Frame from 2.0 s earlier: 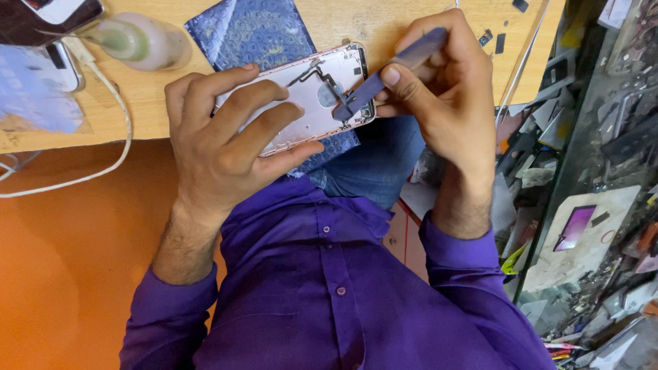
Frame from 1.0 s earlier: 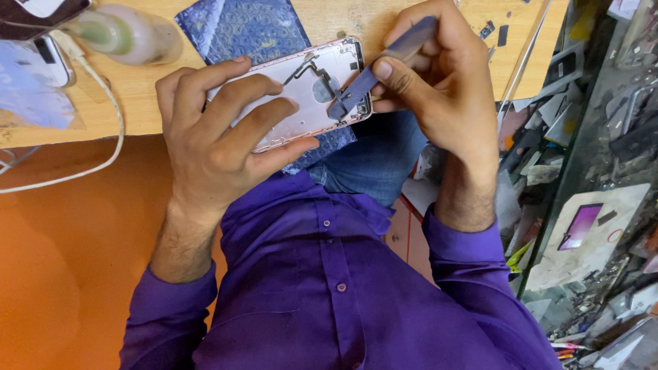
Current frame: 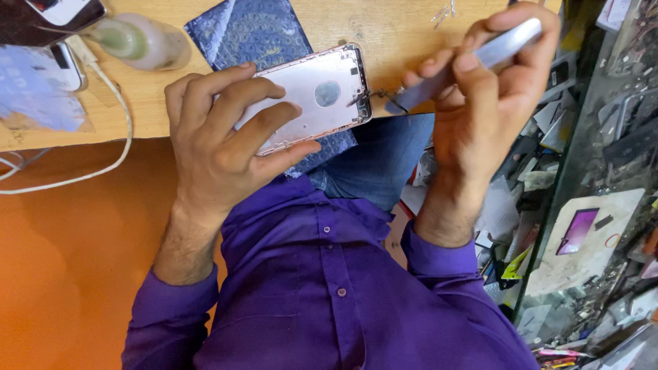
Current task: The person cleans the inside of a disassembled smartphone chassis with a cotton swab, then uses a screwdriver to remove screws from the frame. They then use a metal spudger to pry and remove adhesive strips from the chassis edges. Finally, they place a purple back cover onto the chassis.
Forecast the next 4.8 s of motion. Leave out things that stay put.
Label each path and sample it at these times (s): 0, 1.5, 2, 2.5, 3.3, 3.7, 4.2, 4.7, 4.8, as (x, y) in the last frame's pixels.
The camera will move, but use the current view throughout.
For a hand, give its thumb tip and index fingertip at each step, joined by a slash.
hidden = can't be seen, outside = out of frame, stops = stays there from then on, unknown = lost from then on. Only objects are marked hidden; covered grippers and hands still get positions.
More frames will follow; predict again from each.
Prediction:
rose-gold phone chassis: (298, 101) (296, 94) (303, 99) (339, 125) (289, 84) (251, 92) (254, 92) (244, 93) (244, 91)
flat metal spudger: (463, 65) (384, 55) (473, 102) hidden hidden (311, 29) outside outside outside
thin black flex cable: (370, 96) outside (378, 22) stops
blue patterned pad: (259, 46) (259, 46) (259, 46) (259, 46) (243, 101) (184, 98) stops
left hand: (308, 145)/(290, 112) (301, 149)/(288, 101) (298, 152)/(272, 88) (339, 186)/(293, 125) (147, 54)/(56, 1) (139, 66)/(36, 8) (146, 96)/outside (304, 199)/(269, 155) (304, 187)/(281, 147)
right hand: (463, 49)/(499, 23) (362, 23)/(360, 13) (414, 68)/(423, 57) (366, 164)/(375, 125) (298, 63)/(327, 28) (256, 27)/outside unknown

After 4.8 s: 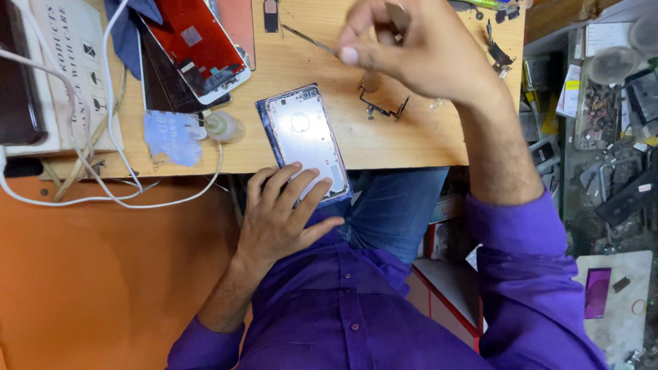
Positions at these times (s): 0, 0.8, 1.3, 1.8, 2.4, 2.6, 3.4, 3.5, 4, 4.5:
rose-gold phone chassis: (305, 144) (304, 120) stops
flat metal spudger: (396, 17) (417, 193) (418, 224) (546, 135) (560, 114) (577, 153) hidden hidden hidden (501, 115)
L-shaped logic board: (311, 41) (362, 116) stops
left hand: (337, 217)/(324, 182) (313, 209)/(311, 196) (343, 208)/(348, 203) (357, 185)/(353, 182) (354, 182)/(351, 179) (355, 182)/(352, 179) (355, 180)/(351, 175) (355, 181)/(351, 175) (357, 180)/(354, 172) (355, 177)/(347, 176)
right hand: (349, 58)/(353, 49) (384, 186)/(385, 177) (395, 212)/(396, 210) (523, 118)/(536, 106) (540, 89)/(550, 79) (569, 122)/(571, 120) (354, 55)/(356, 43) (301, 30)/(304, 17) (248, 34)/(251, 10) (446, 91)/(452, 89)

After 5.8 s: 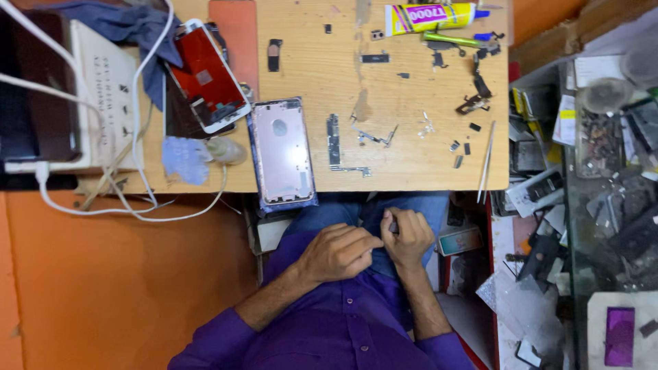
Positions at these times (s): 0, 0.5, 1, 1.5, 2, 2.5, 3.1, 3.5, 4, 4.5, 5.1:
red-backed phone screen: (206, 78) (206, 78) (219, 59) (212, 56) (200, 55) (216, 51) stops
purple and black phone battery: (619, 334) (619, 334) (619, 334) (619, 334) (619, 334) (619, 334) (619, 334) (619, 334) (619, 334) (635, 296) (608, 274)
left hand: (370, 250)/(374, 242) (163, 89)/(170, 80) (250, 75)/(215, 20) (230, 78)/(213, 26) (207, 62)/(200, 33) (232, 240)/(232, 227) (366, 246)/(374, 233) (322, 214)/(322, 210) (340, 211)/(339, 218) (347, 196)/(349, 201) (362, 199)/(361, 204)
right hand: (388, 211)/(390, 213) (389, 208)/(390, 211) (388, 207)/(389, 210) (389, 207)/(390, 210) (389, 207)/(391, 209) (390, 209)/(392, 212) (355, 239)/(387, 201) (379, 248)/(384, 232) (633, 222)/(652, 229) (614, 296)/(644, 300) (624, 274)/(654, 276)

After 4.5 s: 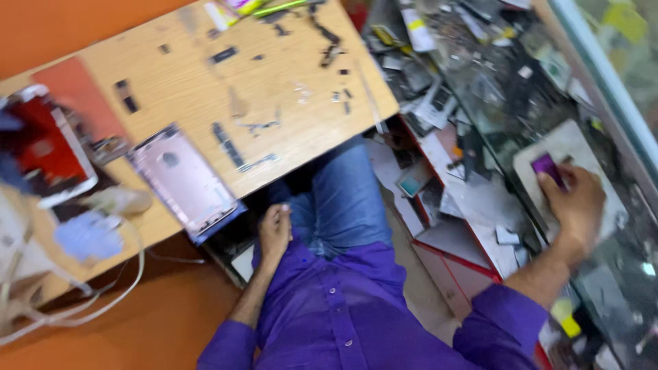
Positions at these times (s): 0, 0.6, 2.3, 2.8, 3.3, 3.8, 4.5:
purple and black phone battery: (548, 172) (514, 165) hidden hidden (105, 94) stops
left hand: (286, 207)/(291, 210) (298, 203)/(301, 207) (295, 197)/(297, 204) (296, 195)/(298, 198) (290, 196)/(291, 212) (299, 191)/(290, 188) (297, 192)/(296, 194)
right hand: (540, 177)/(564, 169) (529, 158)/(550, 148) (98, 69)/(88, 62) (70, 67)/(86, 69) (375, 43)/(372, 34) (369, 175)/(383, 152) (374, 170)/(389, 147)

